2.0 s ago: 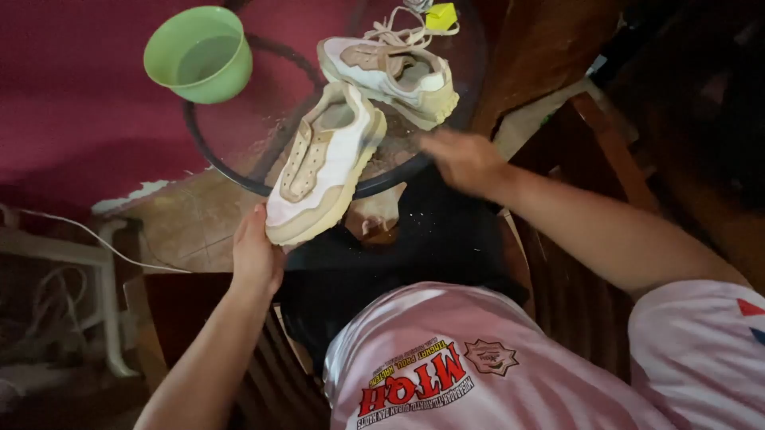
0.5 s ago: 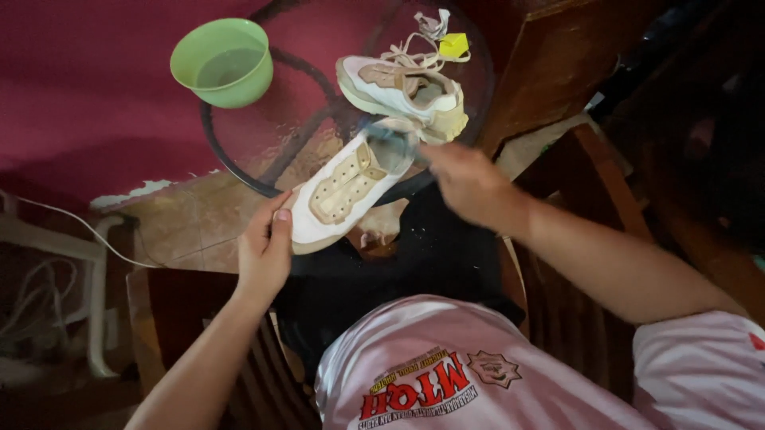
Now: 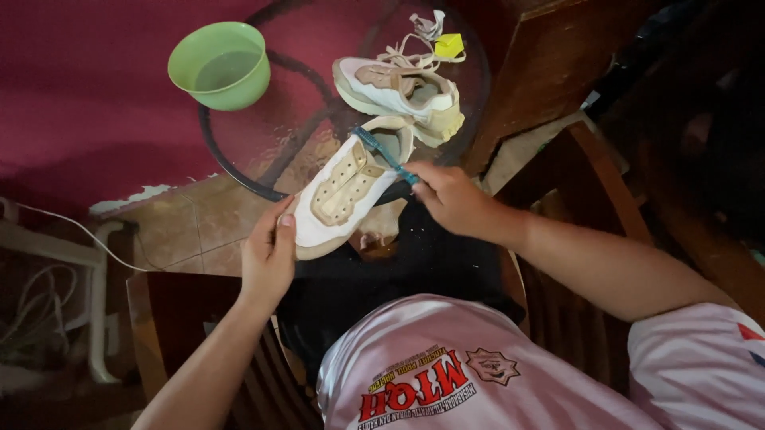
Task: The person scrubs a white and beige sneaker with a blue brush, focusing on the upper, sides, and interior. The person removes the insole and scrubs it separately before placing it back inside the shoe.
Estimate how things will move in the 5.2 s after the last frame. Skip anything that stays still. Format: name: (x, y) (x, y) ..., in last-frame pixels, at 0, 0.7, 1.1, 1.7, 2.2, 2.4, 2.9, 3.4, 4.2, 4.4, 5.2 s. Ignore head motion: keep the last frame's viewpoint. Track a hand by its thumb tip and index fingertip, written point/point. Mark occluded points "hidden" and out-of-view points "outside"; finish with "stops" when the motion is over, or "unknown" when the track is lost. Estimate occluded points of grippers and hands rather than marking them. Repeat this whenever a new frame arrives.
white and beige sneaker without laces: (350, 188) (351, 188) (351, 184) (350, 185) (355, 188) (360, 192) (353, 185) (354, 195) (334, 193) stops
blue toothbrush: (387, 158) (420, 127) (405, 168) (416, 151) (413, 175) (417, 175) (410, 164) (362, 130) (286, 200) (288, 131) (295, 102)
left hand: (285, 216)/(292, 198) (283, 214)/(290, 195) (285, 214)/(290, 199) (286, 214)/(291, 200) (285, 212)/(295, 200) (286, 213)/(297, 201) (282, 212)/(292, 198) (294, 216)/(304, 198) (353, 236)/(313, 188) (347, 233)/(309, 186) (318, 179)/(317, 162)
right hand: (414, 186)/(402, 169) (458, 150)/(436, 132) (441, 184)/(424, 177) (465, 168)/(443, 154) (433, 179)/(410, 167) (435, 179)/(415, 167) (434, 170)/(417, 155) (382, 162)/(393, 164) (337, 195)/(316, 196) (329, 162)/(324, 151) (315, 142)/(319, 126)

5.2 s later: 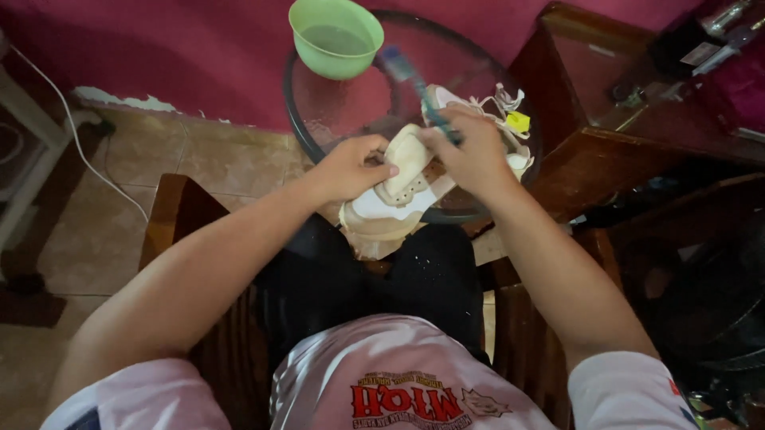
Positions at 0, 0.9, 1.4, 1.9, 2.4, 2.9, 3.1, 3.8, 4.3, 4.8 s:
white and beige sneaker without laces: (398, 185) (405, 182) (402, 178) (403, 179) (410, 177) (412, 176) (409, 176) (412, 181) (401, 183) (399, 179)
blue toothbrush: (422, 93) (413, 191) (440, 145) (439, 152) (447, 155) (419, 169) (416, 170) (465, 142) (437, 159) (426, 186)
left hand: (395, 167)/(398, 153) (418, 128)/(418, 146) (394, 180)/(406, 113) (393, 180)/(405, 120) (413, 171)/(421, 133) (407, 164)/(420, 133) (402, 167)/(415, 135) (396, 164)/(406, 115) (372, 156)/(383, 136) (377, 151)/(382, 125)
right hand: (420, 135)/(427, 123) (461, 220)/(442, 190) (468, 170)/(470, 157) (469, 178)/(463, 167) (472, 187)/(473, 173) (453, 192)/(449, 176) (448, 194)/(444, 178) (477, 167)/(472, 167) (455, 191)/(449, 185) (458, 196)/(451, 183)

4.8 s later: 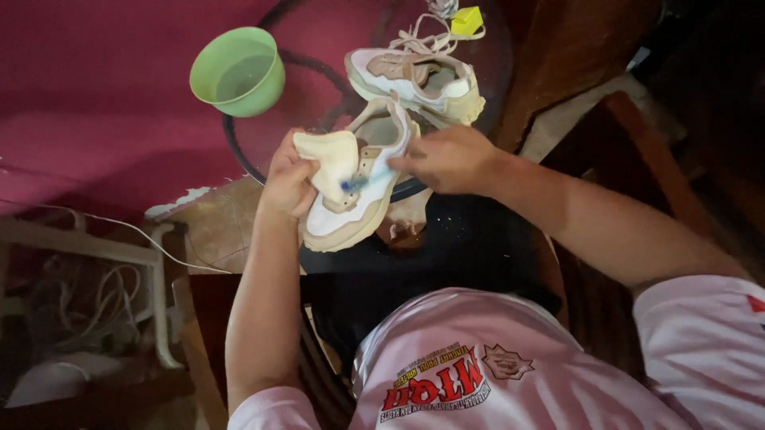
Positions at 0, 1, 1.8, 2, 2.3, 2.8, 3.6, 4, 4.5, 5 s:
blue toothbrush: (372, 178) (359, 173) (338, 144) (341, 136) (349, 118) (333, 204) (376, 121) (364, 125) (381, 147) (369, 162)
left hand: (321, 166)/(310, 140) (324, 163)/(314, 138) (335, 163)/(323, 131) (337, 163)/(327, 133) (326, 151)/(333, 139) (349, 136)/(354, 145) (328, 129)/(332, 130) (328, 131)/(331, 124) (322, 133)/(328, 126) (318, 130)/(323, 125)
right hand: (410, 169)/(395, 161) (409, 168)/(383, 158) (383, 147)/(367, 139) (392, 149)/(367, 128) (403, 132)/(378, 109) (382, 206)/(352, 194) (428, 133)/(406, 115) (414, 137)/(388, 124) (431, 143)/(405, 134) (417, 166)/(392, 151)

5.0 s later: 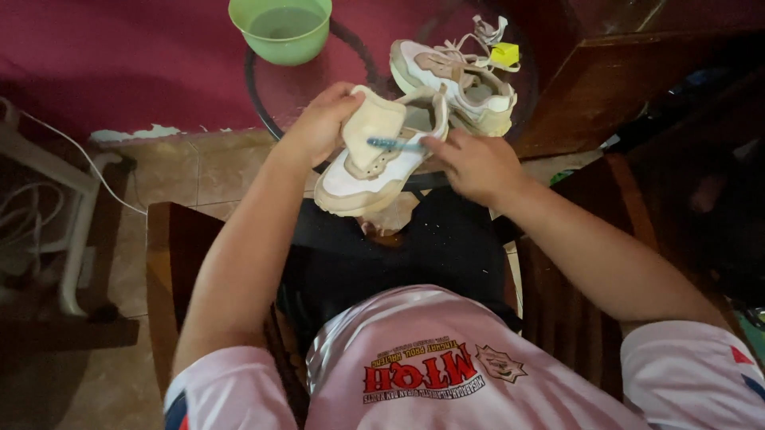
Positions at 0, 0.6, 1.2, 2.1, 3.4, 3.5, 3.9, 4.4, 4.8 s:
blue toothbrush: (399, 145) (411, 111) (441, 90) (379, 113) (368, 103) (369, 113) (362, 76) (394, 79) (396, 95)
left hand: (363, 96)/(366, 94) (368, 158)/(376, 122) (370, 151)/(385, 116) (360, 138)/(380, 134) (408, 186)/(376, 150) (404, 185)/(377, 149) (398, 180)/(384, 133) (402, 180)/(375, 132) (399, 195)/(355, 133)
right hand: (444, 163)/(425, 141) (406, 153)/(407, 123) (423, 129)/(424, 111) (399, 134)/(422, 138) (393, 134)/(384, 129) (395, 138)/(388, 135) (389, 114)/(378, 110) (408, 110)/(403, 98) (427, 114)/(423, 101)

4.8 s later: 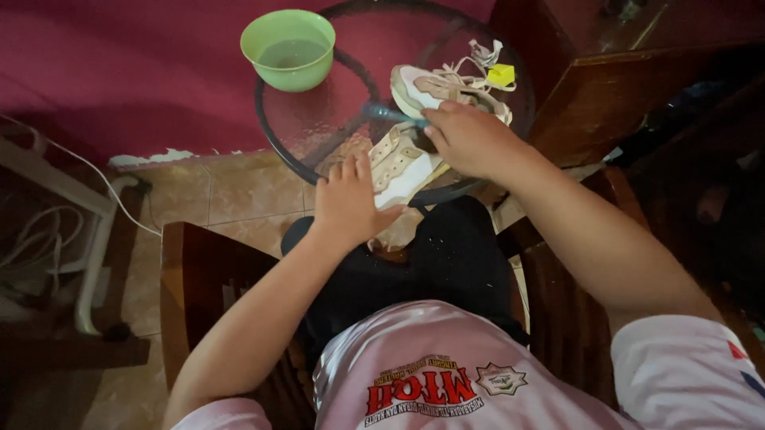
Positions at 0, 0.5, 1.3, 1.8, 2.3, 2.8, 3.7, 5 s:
white and beige sneaker without laces: (394, 167) (400, 164) (398, 155) (397, 146) (392, 144) (391, 145) (386, 155) (375, 164)
blue toothbrush: (398, 117) (428, 116) (440, 134) (397, 178) (428, 167) (351, 205) (461, 146) (425, 180)
left hand: (403, 212)/(360, 153) (396, 202)/(353, 159) (380, 173)/(357, 160) (382, 160)/(356, 170) (386, 158)/(360, 162) (390, 160)/(358, 152) (356, 180)/(356, 127) (374, 210)/(371, 190)
right hand: (428, 134)/(424, 122) (460, 133)/(466, 136) (465, 162)/(458, 147) (433, 200)/(418, 185) (447, 205)/(439, 196) (381, 225)/(377, 206) (475, 173)/(468, 162) (447, 194)/(441, 184)

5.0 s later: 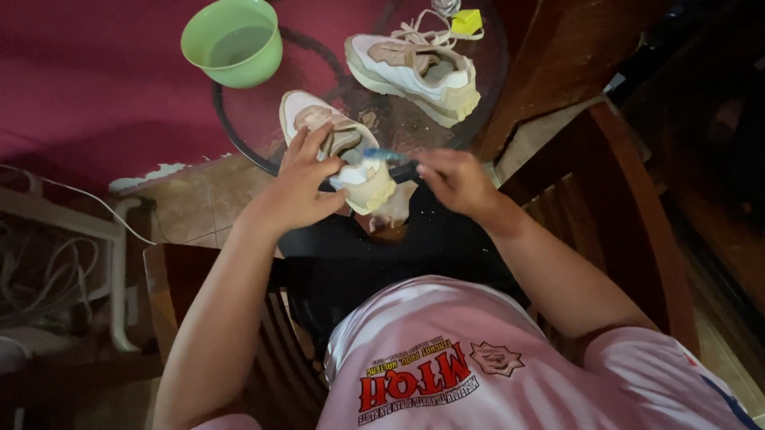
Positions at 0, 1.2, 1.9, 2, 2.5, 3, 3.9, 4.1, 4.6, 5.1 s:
white and beige sneaker without laces: (337, 149) (322, 149) (312, 151) (309, 151) (320, 169) (325, 177) (307, 163) (307, 163) (302, 155) (300, 152)
blue toothbrush: (392, 156) (347, 191) (361, 143) (365, 136) (381, 148) (369, 172) (368, 158) (351, 171) (383, 101) (311, 222)
left hand: (345, 197)/(339, 177) (295, 192)/(286, 183) (285, 186)/(270, 181) (278, 184)/(263, 182) (288, 215)/(267, 195) (304, 226)/(277, 203) (258, 189)/(252, 169) (259, 190)/(253, 169) (258, 175)/(258, 177) (258, 170)/(259, 175)
right hand: (417, 167)/(410, 158) (380, 205)/(373, 193) (393, 157)/(395, 152) (393, 153)/(396, 147) (410, 174)/(403, 169) (403, 187)/(397, 176) (386, 179)/(386, 170) (386, 186)/(381, 182) (403, 122)/(407, 117) (347, 230)/(357, 220)

